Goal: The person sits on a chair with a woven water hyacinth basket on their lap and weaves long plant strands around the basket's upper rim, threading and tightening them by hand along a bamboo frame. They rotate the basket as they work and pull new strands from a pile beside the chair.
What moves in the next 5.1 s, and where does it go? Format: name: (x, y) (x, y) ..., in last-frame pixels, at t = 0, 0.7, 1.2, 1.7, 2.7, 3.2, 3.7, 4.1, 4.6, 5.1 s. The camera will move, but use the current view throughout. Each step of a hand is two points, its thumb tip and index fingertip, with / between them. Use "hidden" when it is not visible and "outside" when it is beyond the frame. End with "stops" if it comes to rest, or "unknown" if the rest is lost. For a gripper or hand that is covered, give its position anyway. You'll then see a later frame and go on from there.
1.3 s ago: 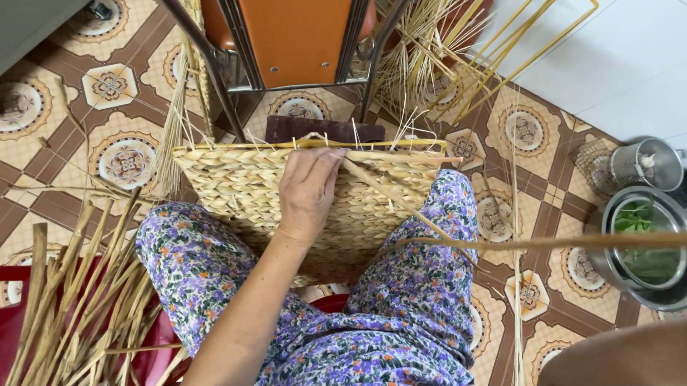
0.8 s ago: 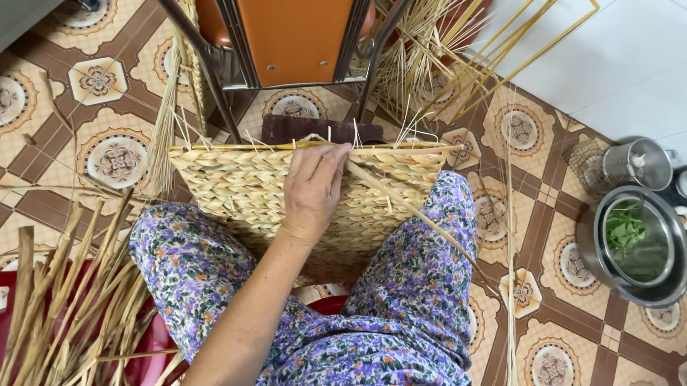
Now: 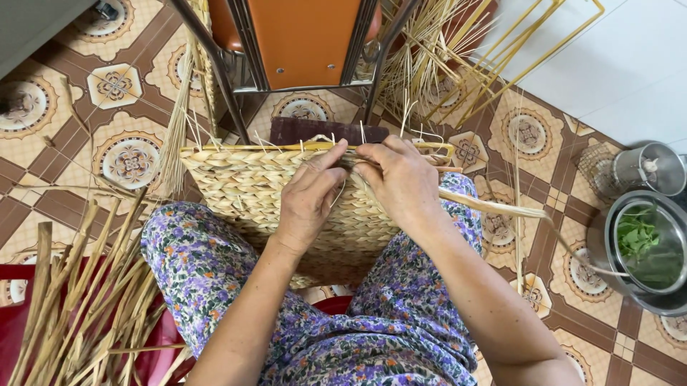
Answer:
long pale water hyacinth strand: (510, 210) (473, 205) hidden hidden (387, 190) (575, 204) (537, 116) (552, 167) (515, 253) (550, 244)
thin tapered water hyacinth strand: (398, 209) (378, 199) (498, 192) (476, 128) (473, 178) (473, 194) (474, 212) (416, 257) (416, 253) (384, 194)
short tan water hyacinth strand: (442, 168) (406, 164) hidden hidden hidden hidden (387, 115) (410, 137) (405, 160) (414, 147)
left hand: (344, 178)/(343, 172) (345, 157)/(347, 147) (358, 164)/(357, 156) (353, 150)/(354, 148) (362, 160)/(350, 147) (380, 176)/(376, 147) (370, 156)/(362, 156) (375, 156)/(376, 156) (373, 162)/(380, 157) (375, 155)/(377, 151)
right hand: (357, 168)/(362, 155) (384, 201)/(388, 187) (396, 177)/(397, 168) (366, 176)/(365, 171) (388, 205)/(408, 183) (415, 176)/(408, 165) (403, 197)/(398, 190) (380, 175)/(380, 167) (415, 195)/(430, 161) (396, 213)/(389, 195)

